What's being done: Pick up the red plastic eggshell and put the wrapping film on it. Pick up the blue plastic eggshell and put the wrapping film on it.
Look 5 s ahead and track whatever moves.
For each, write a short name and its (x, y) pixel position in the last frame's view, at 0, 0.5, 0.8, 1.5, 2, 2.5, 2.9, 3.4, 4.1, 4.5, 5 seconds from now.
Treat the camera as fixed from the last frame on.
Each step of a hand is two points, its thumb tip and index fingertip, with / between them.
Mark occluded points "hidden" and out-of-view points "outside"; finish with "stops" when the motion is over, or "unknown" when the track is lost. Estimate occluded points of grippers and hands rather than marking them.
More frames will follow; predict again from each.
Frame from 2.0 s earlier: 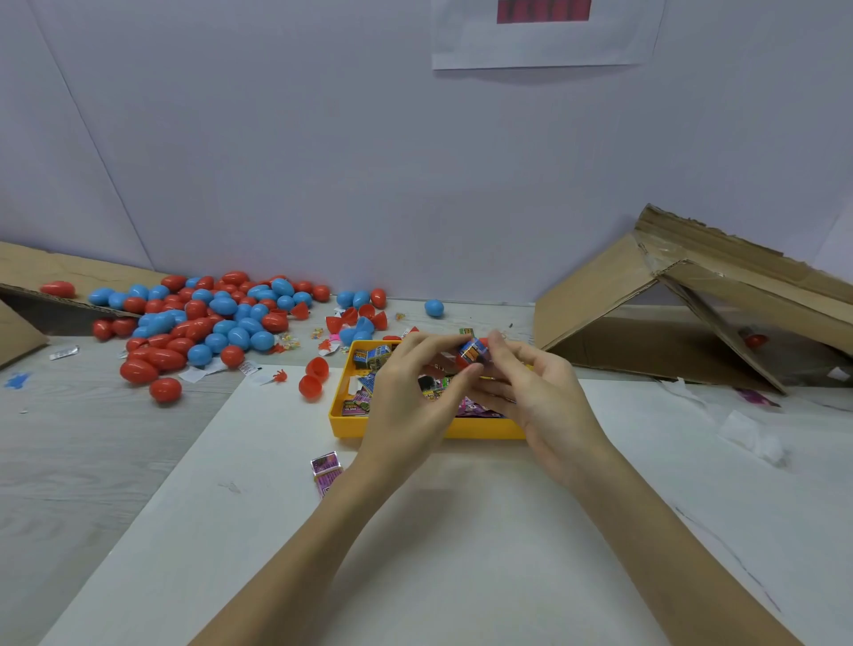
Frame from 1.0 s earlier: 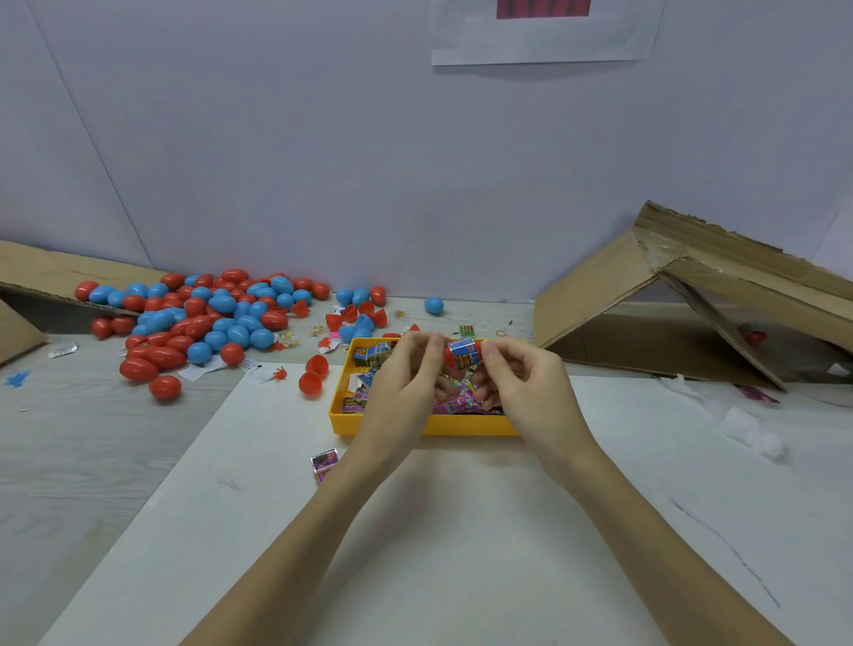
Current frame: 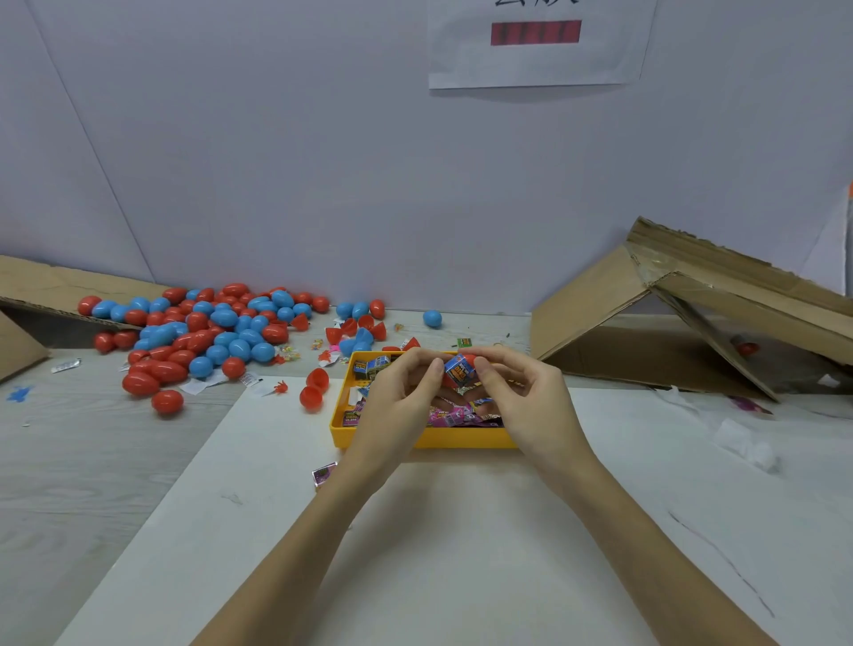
red plastic egg with blue printed film: (460, 370) (502, 315) (736, 278) hidden hidden hidden hidden hidden hidden hidden hidden
blue plastic egg: (432, 318) (432, 318) (432, 318) (432, 318) (443, 312) (448, 369) (460, 376) (457, 378) (419, 359) (427, 358) (451, 374)
left hand: (442, 361)/(455, 360) (421, 356)/(436, 354) (425, 358)/(438, 361) (435, 320)/(437, 313) (452, 320)/(452, 313) (460, 378)/(443, 356) (457, 392)/(460, 355) (465, 390)/(460, 356) (423, 364)/(413, 340) (429, 358)/(424, 345) (451, 368)/(453, 364)
right hand: (479, 358)/(465, 348) (514, 324)/(499, 317) (612, 262)/(590, 248) (503, 357)/(484, 361) (504, 354)/(484, 363) (479, 363)/(464, 357) (479, 355)/(463, 378) (474, 362)/(462, 364) (454, 399)/(447, 393) (479, 370)/(461, 373) (477, 370)/(465, 369)

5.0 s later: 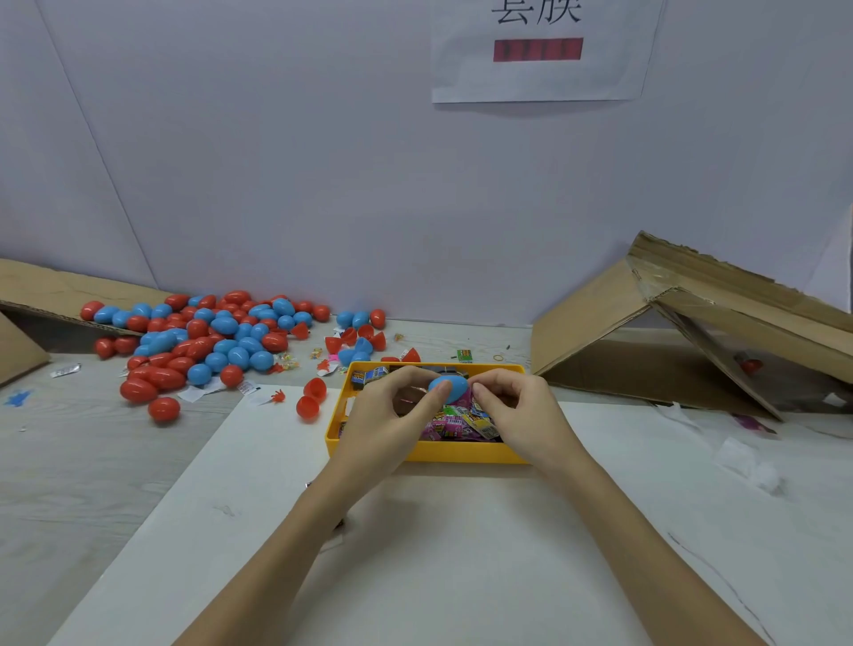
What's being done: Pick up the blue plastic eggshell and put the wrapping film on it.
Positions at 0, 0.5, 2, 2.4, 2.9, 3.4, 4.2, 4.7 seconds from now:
blue plastic egg: (448, 388) (430, 382) (430, 383) (412, 386) (434, 370) (441, 379) stops
pink printed wrapping film: (469, 394) (465, 398) (450, 382) (448, 381) (473, 374) (466, 373) (453, 369) (455, 370)
left hand: (448, 381)/(450, 378) (422, 379)/(447, 377) (428, 367)/(443, 379) (439, 376)/(443, 375) (440, 380)/(433, 345) (445, 387)/(439, 364) (446, 391)/(442, 360) (445, 389)/(441, 356)
right hand: (476, 383)/(463, 382) (474, 386)/(460, 390) (460, 379)/(457, 371) (462, 370)/(453, 363) (481, 368)/(476, 366) (477, 369)/(468, 370) (463, 377)/(460, 359) (462, 377)/(459, 360)

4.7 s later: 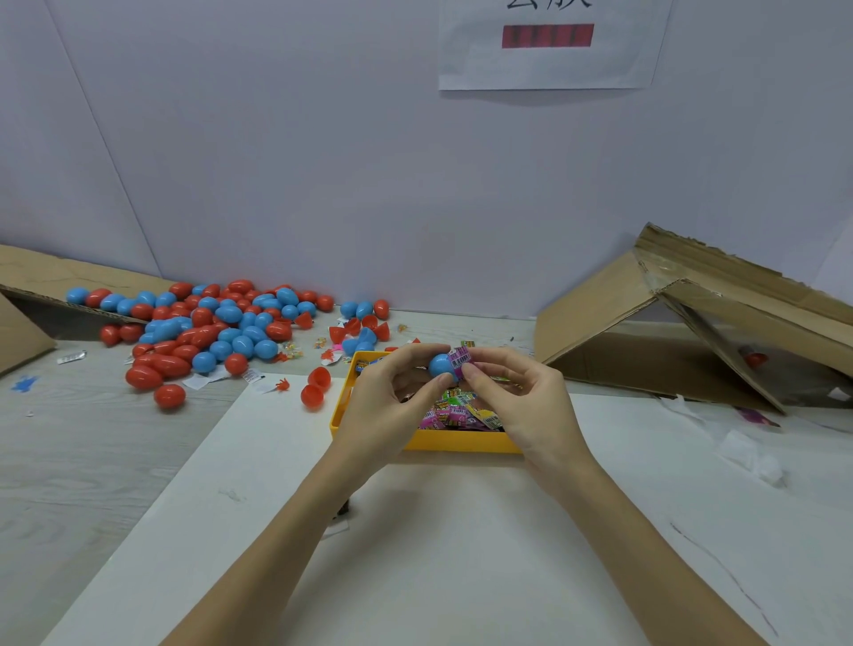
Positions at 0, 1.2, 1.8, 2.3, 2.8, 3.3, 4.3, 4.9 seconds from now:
blue plastic egg: (445, 366) (445, 365) (446, 358) (452, 361) (457, 362) (461, 376) (456, 370) (446, 366)
pink printed wrapping film: (460, 360) (459, 359) (462, 353) (470, 359) (460, 370) (460, 372) (464, 371) (441, 370)
left hand: (450, 379)/(446, 346) (450, 373)/(446, 343) (459, 383)/(447, 331) (451, 383)/(446, 335) (444, 362)/(464, 336) (441, 358)/(464, 346) (452, 390)/(447, 356) (469, 378)/(435, 358)
right hand: (467, 366)/(465, 350) (467, 365)/(463, 347) (466, 359)/(463, 341) (470, 359)/(460, 348) (462, 352)/(443, 364) (464, 355)/(436, 370) (439, 377)/(457, 368) (482, 363)/(456, 348)

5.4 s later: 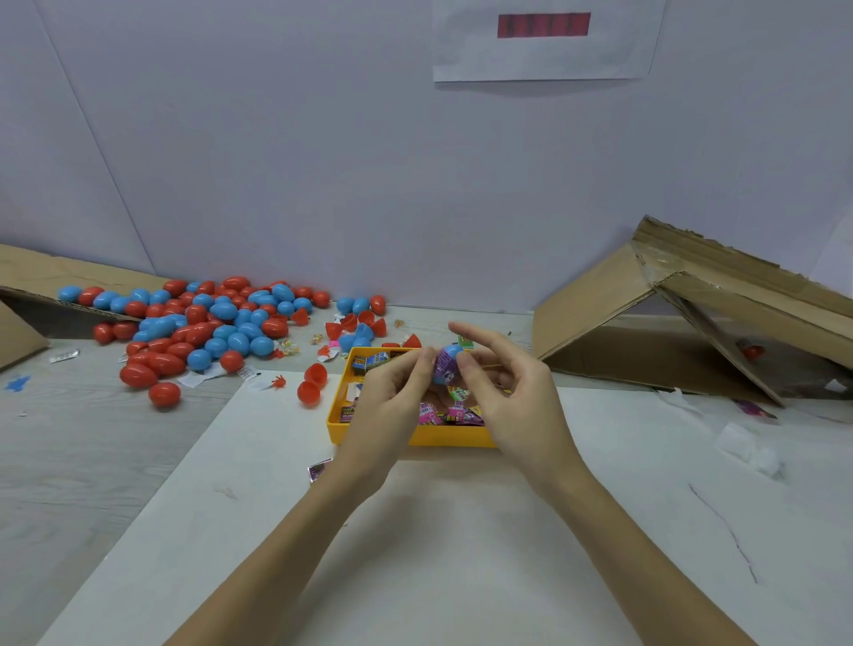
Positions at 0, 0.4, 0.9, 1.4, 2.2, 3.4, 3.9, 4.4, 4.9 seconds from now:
blue plastic egg: (448, 362) (456, 363) (623, 242) hidden hidden hidden hidden hidden hidden
pink printed wrapping film: (445, 368) (450, 364) (625, 239) hidden hidden hidden hidden hidden hidden
blue plastic egg: (360, 306) (360, 306) (360, 306) (360, 306) hidden (442, 377) (452, 366) (453, 368) (454, 377)
left hand: (431, 350)/(456, 360) (441, 357)/(445, 358) (420, 349)/(437, 361) (418, 376)/(413, 371) (367, 300)/(365, 296) (453, 391)/(444, 360) (454, 377)/(458, 337) (457, 385)/(456, 350) (462, 380)/(465, 361)
right hand: (464, 353)/(453, 327) (482, 347)/(458, 346) (618, 257)/(592, 243) (489, 358)/(470, 362) (485, 364)/(469, 371) (462, 370)/(451, 361) (470, 358)/(457, 358) (473, 361)/(456, 357) (472, 357)/(465, 380)

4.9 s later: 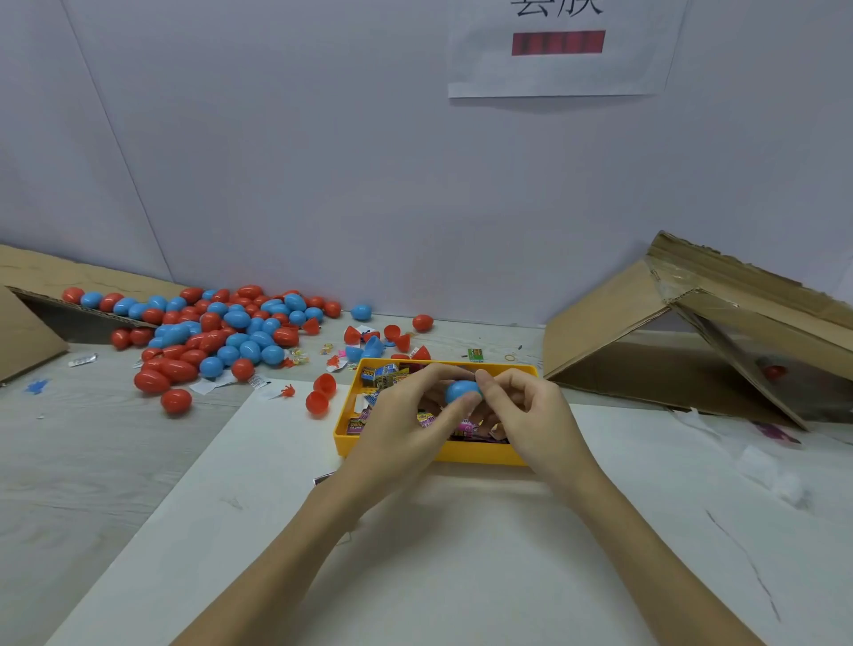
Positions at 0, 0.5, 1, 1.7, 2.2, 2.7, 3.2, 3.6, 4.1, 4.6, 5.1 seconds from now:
blue plastic egg: (462, 393) (431, 376) (432, 378) (436, 389) (442, 390) (442, 387) (436, 391) (450, 383) (453, 371) stops
pink printed wrapping film: hidden (454, 416) (484, 391) (464, 393) (475, 390) (471, 396) (464, 398) (473, 383) (476, 358) stops
left hand: (471, 395)/(474, 376) (422, 361)/(431, 361) (440, 375)/(441, 359) (452, 386)/(458, 378) (454, 384)/(458, 377) (446, 380)/(460, 374) (446, 388)/(462, 377) (458, 395)/(445, 363) (458, 383)/(453, 349) (459, 388)/(458, 352) (458, 384)/(459, 345)
right hand: (481, 372)/(474, 395) (452, 418)/(466, 410) (475, 399)/(470, 375) (470, 393)/(469, 380) (474, 392)/(475, 369) (473, 393)/(470, 375) (470, 395)/(460, 373) (471, 384)/(473, 363) (478, 368)/(481, 354) stops

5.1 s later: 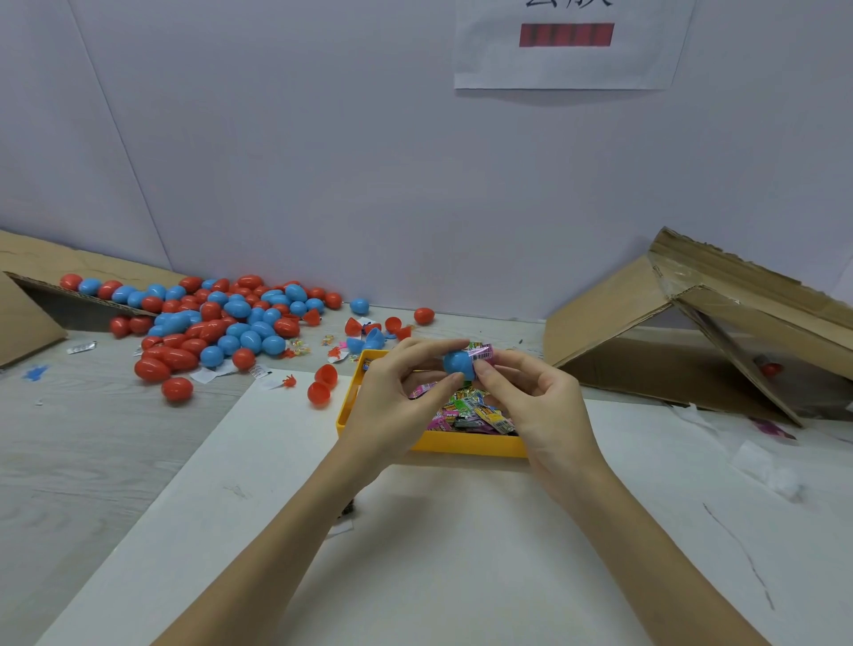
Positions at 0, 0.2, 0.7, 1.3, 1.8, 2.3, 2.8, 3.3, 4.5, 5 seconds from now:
blue plastic egg: (460, 365) (460, 366) (459, 363) (463, 360) (470, 365) (467, 379) (470, 369) (453, 369) (830, 315) hidden
pink printed wrapping film: (480, 353) (479, 355) (481, 361) (473, 375) (476, 374) (461, 376) (478, 368) (462, 364) (824, 314) hidden
left hand: (461, 376)/(463, 337) (460, 377)/(464, 338) (471, 382)/(463, 334) (462, 370)/(465, 314) (460, 369)/(463, 336) (473, 398)/(475, 345) (464, 390)/(459, 352) (473, 381)/(453, 348) (463, 388)/(458, 379) (352, 313)/(343, 318)
right hand: (480, 362)/(480, 347) (478, 363)/(478, 350) (479, 359)/(468, 358) (474, 359)/(452, 362) (475, 353)/(448, 364) (461, 374)/(463, 375) (450, 373)/(472, 366) (473, 358)/(471, 362) (557, 321)/(534, 320) (498, 372)/(486, 370)

